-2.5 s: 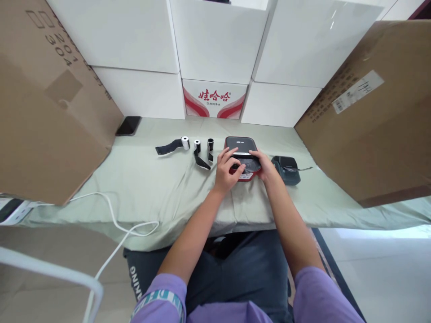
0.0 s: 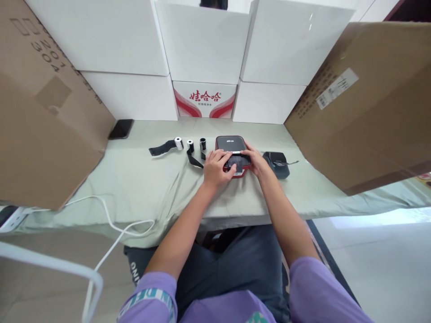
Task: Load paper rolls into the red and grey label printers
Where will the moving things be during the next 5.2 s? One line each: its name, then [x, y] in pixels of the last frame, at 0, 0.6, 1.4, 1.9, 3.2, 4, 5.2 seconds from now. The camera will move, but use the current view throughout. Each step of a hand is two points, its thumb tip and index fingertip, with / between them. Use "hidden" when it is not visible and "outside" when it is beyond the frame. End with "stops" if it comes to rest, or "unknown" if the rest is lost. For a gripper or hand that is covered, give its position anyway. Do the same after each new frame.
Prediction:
red label printer: [232, 153] [231, 156] [230, 156] [231, 155] [262, 135] stops
grey label printer: [277, 164] [277, 164] [277, 164] [277, 164] [277, 163] [234, 160] [234, 160]
left hand: [235, 164]/[233, 154] [219, 151]/[213, 139] [220, 151]/[218, 142] [229, 158]/[219, 144] [270, 181]/[267, 156] [232, 177]/[226, 155] [230, 175]/[227, 156]
right hand: [239, 153]/[237, 139] [240, 149]/[237, 139] [242, 151]/[237, 141] [242, 153]/[238, 151] [290, 157]/[281, 155] [246, 154]/[244, 149] [238, 154]/[234, 151]

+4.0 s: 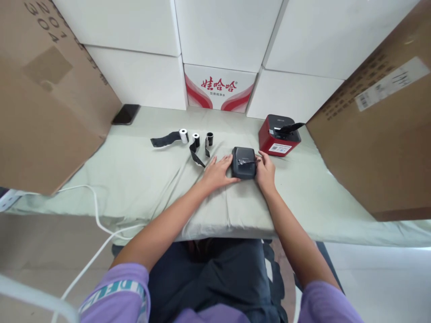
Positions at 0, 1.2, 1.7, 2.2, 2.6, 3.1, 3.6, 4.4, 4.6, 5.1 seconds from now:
thin black paper roll: [209, 139] [209, 139] [209, 139] [209, 139] [209, 139] [210, 140] [239, 148] [244, 154] [245, 153] hidden
black paper roll with printed tail: hidden [246, 155] [247, 153] [227, 131] [168, 154] [170, 157] stops
left hand: [239, 181]/[235, 155] [237, 179]/[236, 156] [235, 179]/[235, 156] [240, 179]/[235, 156] [233, 172]/[233, 157] [239, 179]/[235, 158] stops
right hand: [258, 157]/[257, 151] [249, 155]/[245, 152] [248, 158]/[245, 151] [223, 138]/[224, 127] [169, 156]/[163, 150] [215, 141]/[206, 135] [240, 146]/[238, 134] [244, 154]/[239, 152] [243, 152]/[240, 153] [252, 152]/[252, 143]

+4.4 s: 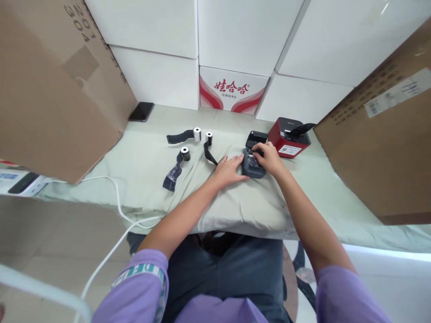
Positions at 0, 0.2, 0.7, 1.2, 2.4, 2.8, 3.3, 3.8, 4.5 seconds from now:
red label printer: [290, 138] [290, 138] [290, 138] [290, 138] [290, 138] [290, 138] [292, 139] [279, 136] [252, 153]
grey label printer: [253, 161] [254, 162] [255, 163] [255, 162] [260, 163] [305, 176] stops
left hand: [248, 178]/[246, 155] [248, 178]/[245, 155] [248, 177]/[250, 153] [247, 177]/[252, 166] [248, 179]/[259, 170] [301, 191]/[306, 181] [284, 144]/[281, 135] unknown
right hand: [254, 154]/[250, 152] [253, 152]/[251, 153] [264, 152]/[263, 144] [261, 156]/[262, 148] [268, 158]/[268, 150] [310, 169]/[308, 163] [307, 147]/[305, 143] [281, 148]/[282, 138] [270, 148]/[264, 148]

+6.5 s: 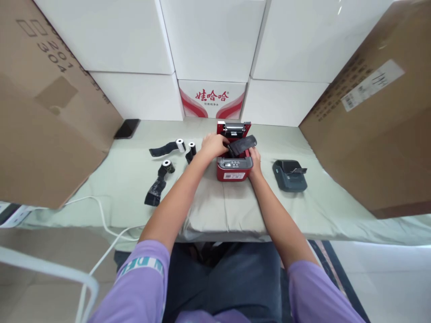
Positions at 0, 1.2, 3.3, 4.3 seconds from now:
white paper roll with black tail: [181, 145] [181, 145] [163, 117] [231, 151]
black paper roll with white core: [230, 146] [159, 134] hidden [151, 160]
left hand: [226, 150]/[229, 144] [168, 135]/[163, 130] [171, 122]/[168, 114] [231, 151]/[226, 149]

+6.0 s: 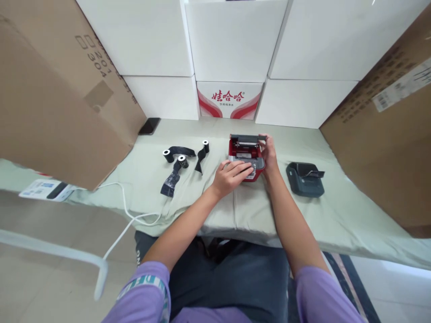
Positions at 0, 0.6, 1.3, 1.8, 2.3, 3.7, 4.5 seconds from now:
red label printer: [246, 161] [246, 158] [245, 157] [283, 135] [293, 142] [288, 142] [288, 142]
grey label printer: [305, 179] [305, 179] [305, 179] [305, 179] [305, 179] [237, 166] [237, 165]
left hand: [246, 172]/[254, 172] [246, 171]/[241, 152] [246, 176]/[229, 147] [285, 153]/[268, 125] [294, 156]/[276, 132] [237, 184]/[229, 157] [236, 181]/[231, 158]

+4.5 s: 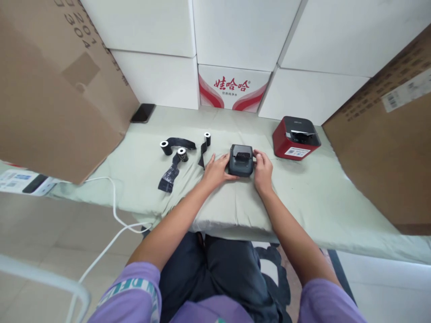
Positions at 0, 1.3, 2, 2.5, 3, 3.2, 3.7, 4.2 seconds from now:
thin black paper roll: hidden [224, 130] hidden hidden [218, 144] stops
black paper roll with printed tail: [182, 154] [182, 154] [182, 154] [193, 147] [248, 142] [241, 148] [242, 153] [243, 153]
right hand: [258, 153]/[252, 150] [222, 137]/[219, 125] [196, 144]/[192, 137] [194, 150]/[190, 132] [250, 147]/[247, 136] [244, 150]/[243, 145] [242, 153]/[238, 149] [253, 139]/[253, 128]

